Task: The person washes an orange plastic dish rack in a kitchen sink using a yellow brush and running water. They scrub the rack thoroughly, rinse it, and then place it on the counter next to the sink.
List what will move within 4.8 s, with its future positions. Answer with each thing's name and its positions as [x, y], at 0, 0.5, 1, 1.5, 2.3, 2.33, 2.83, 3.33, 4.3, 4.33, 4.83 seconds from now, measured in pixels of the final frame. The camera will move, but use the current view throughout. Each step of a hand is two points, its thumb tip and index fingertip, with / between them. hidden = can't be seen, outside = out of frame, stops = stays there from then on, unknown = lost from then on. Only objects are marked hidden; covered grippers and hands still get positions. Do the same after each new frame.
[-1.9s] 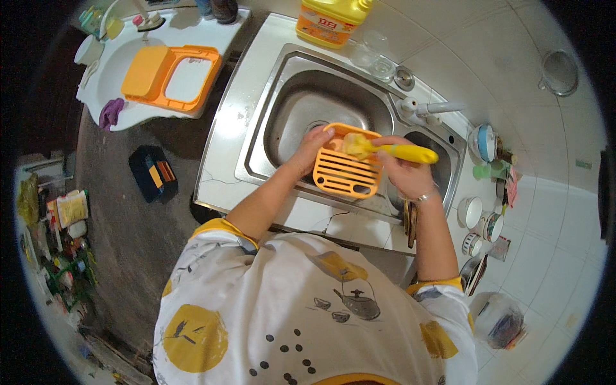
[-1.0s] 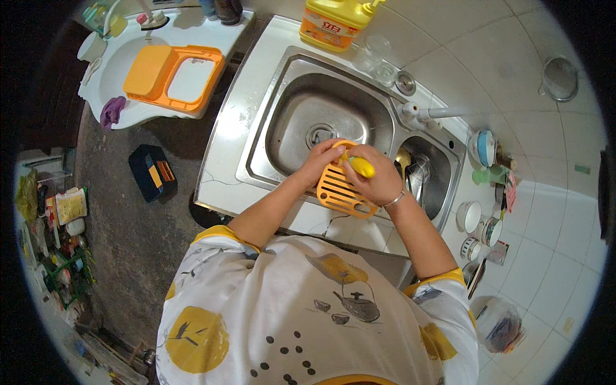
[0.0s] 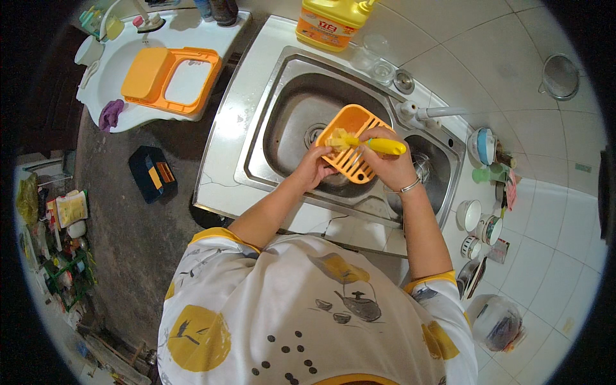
orange slotted plastic utensil rack: [352, 142] [348, 128] [352, 149] [353, 161] [356, 151] [356, 151] [359, 154] [361, 155] [355, 151] stops
yellow long-handled sponge brush: [367, 143] [358, 162] [365, 173] [353, 179] [358, 177] [358, 177] [357, 178] [359, 179] [364, 169] [360, 168] [347, 159]
left hand: [328, 146]/[337, 141] [324, 141]/[331, 142] [333, 152]/[327, 144] [331, 158]/[325, 149] [334, 153]/[329, 146] [335, 153]/[330, 146] [336, 151]/[331, 146] [342, 152]/[334, 147] [338, 156]/[337, 148] stops
right hand: [365, 149]/[365, 139] [357, 171]/[356, 160] [365, 175]/[371, 169] [351, 185]/[352, 179] [354, 185]/[355, 175] [354, 183]/[354, 174] [356, 181]/[356, 174] [355, 182]/[356, 173] [368, 178]/[372, 168] [363, 177]/[368, 167] [342, 161]/[347, 153]

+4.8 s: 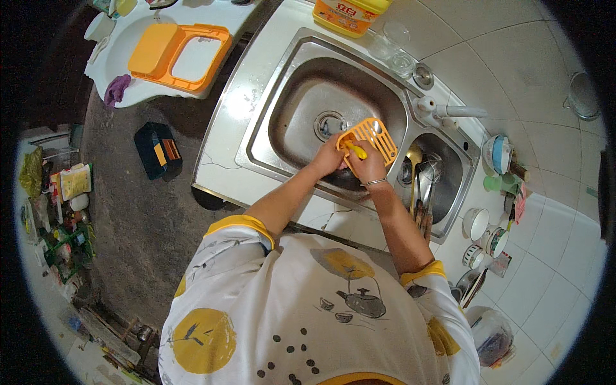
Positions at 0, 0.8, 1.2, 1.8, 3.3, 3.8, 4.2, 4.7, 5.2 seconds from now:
orange slotted plastic utensil rack: [369, 141] [367, 134] [370, 142] [367, 135] [342, 120] [337, 115] [341, 118] [334, 117] [358, 111]
yellow long-handled sponge brush: [355, 149] [356, 150] [361, 152] [357, 151] [366, 147] [368, 144] [368, 144] [405, 139] [373, 144]
left hand: [345, 150]/[347, 137] [344, 147]/[344, 150] [347, 152]/[351, 151] [347, 146]/[350, 143] [326, 124]/[332, 124] [317, 122]/[323, 120] [322, 126]/[327, 123] [314, 125]/[322, 123] [336, 121]/[340, 118]
right hand: [350, 151]/[355, 143] [358, 157]/[360, 148] [360, 155]/[364, 149] [358, 156]/[362, 149] [372, 147]/[371, 145] [374, 151]/[375, 142] [374, 152]/[375, 143] [426, 152]/[424, 144] [385, 152]/[383, 139]

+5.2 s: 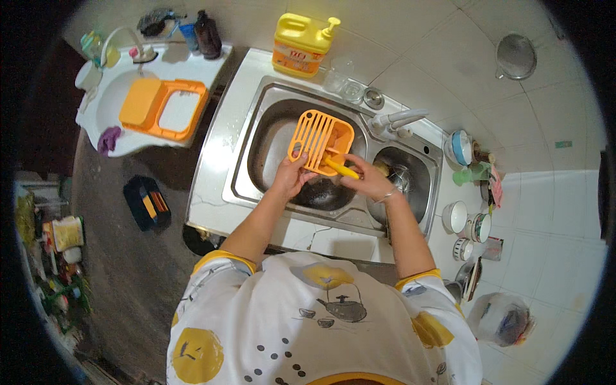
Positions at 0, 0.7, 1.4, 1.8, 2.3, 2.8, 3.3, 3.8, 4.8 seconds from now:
orange slotted plastic utensil rack: [321, 141] [332, 142] [326, 146] [336, 141] [336, 129] [346, 130] [335, 134] [323, 139] [300, 143]
yellow long-handled sponge brush: [339, 167] [351, 163] [351, 163] [360, 155] [377, 147] [365, 146] [356, 153] [368, 141] [364, 145]
left hand: [304, 153]/[308, 150] [315, 152]/[319, 150] [310, 156]/[315, 153] [322, 152]/[324, 149] [321, 142]/[323, 138] [335, 146]/[336, 142] [323, 150]/[323, 146] [313, 153]/[312, 149] [294, 156]/[291, 151]
right hand: [349, 171]/[346, 160] [369, 121]/[377, 121] [370, 155]/[368, 141] [358, 156]/[359, 151] [381, 150]/[382, 143] [363, 148]/[365, 141] [353, 156]/[355, 149] [374, 146]/[374, 141] [370, 151]/[370, 149]

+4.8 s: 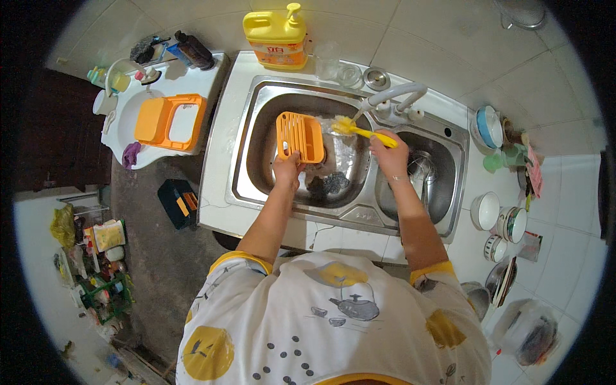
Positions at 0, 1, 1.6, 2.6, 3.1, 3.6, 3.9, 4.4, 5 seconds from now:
yellow long-handled sponge brush: [366, 133] [372, 143] [373, 156] [381, 157] [378, 147] [378, 158] [373, 152] [364, 162] [365, 153]
left hand: [296, 152]/[294, 148] [271, 149]/[265, 150] [337, 119]/[343, 122] [357, 122]/[359, 124] [338, 121]/[341, 119] [343, 123]/[348, 121] [338, 124]/[339, 121] [332, 121]/[339, 127] [328, 124]/[338, 123]
right hand: [372, 139]/[374, 136] [408, 152]/[395, 148] [391, 170]/[386, 159] [389, 179]/[389, 165] [419, 116]/[427, 110] [415, 116]/[417, 107] [391, 172]/[392, 158] [378, 188]/[378, 167] [385, 170]/[382, 166]

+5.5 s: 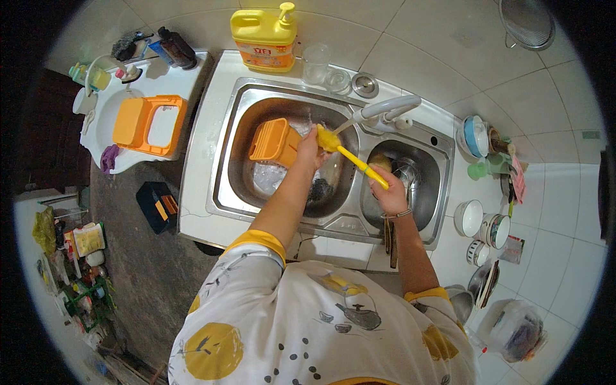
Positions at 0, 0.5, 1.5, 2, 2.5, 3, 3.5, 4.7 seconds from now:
left hand: [315, 126]/[324, 131] [320, 123]/[329, 129] [335, 129]/[335, 128] [321, 124]/[327, 121] [323, 122]/[330, 125] [326, 129]/[330, 129] [321, 123]/[326, 127] [260, 139]/[252, 144]
right hand: [373, 180]/[372, 167] [370, 192]/[369, 177] [368, 188]/[369, 172] [376, 183]/[371, 174] [371, 188]/[370, 177] [365, 187]/[364, 175] [362, 188]/[361, 174] [362, 175]/[361, 167]

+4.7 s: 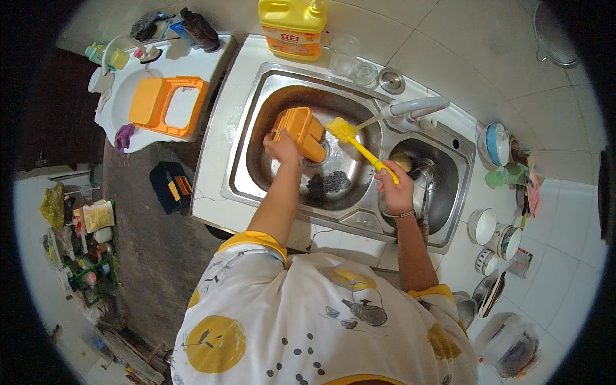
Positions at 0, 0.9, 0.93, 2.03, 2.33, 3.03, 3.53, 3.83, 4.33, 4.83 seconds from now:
orange slotted plastic utensil rack: [299, 134] [340, 125] [337, 125] [345, 137] [344, 134] [342, 135] [344, 137] [350, 131] [341, 123] [339, 129]
yellow long-handled sponge brush: [365, 152] [414, 172] [414, 171] [407, 155] [422, 165] [396, 161] [407, 153] [403, 156] [416, 164] [369, 153]
left hand: [280, 127]/[270, 132] [332, 139]/[328, 132] [329, 139]/[325, 132] [333, 143]/[329, 142] [321, 142]/[330, 141] [346, 149]/[361, 149] [341, 153]/[346, 152] [329, 144]/[330, 139] [333, 142]/[326, 133] [331, 149]/[327, 136]
right hand: [382, 172]/[382, 163] [431, 201]/[430, 192] [431, 201]/[430, 191] [428, 184]/[424, 176] [443, 197]/[437, 188] [428, 195]/[419, 186] [436, 192]/[428, 182] [433, 184]/[427, 175] [439, 202]/[435, 193] [383, 164]/[385, 155]

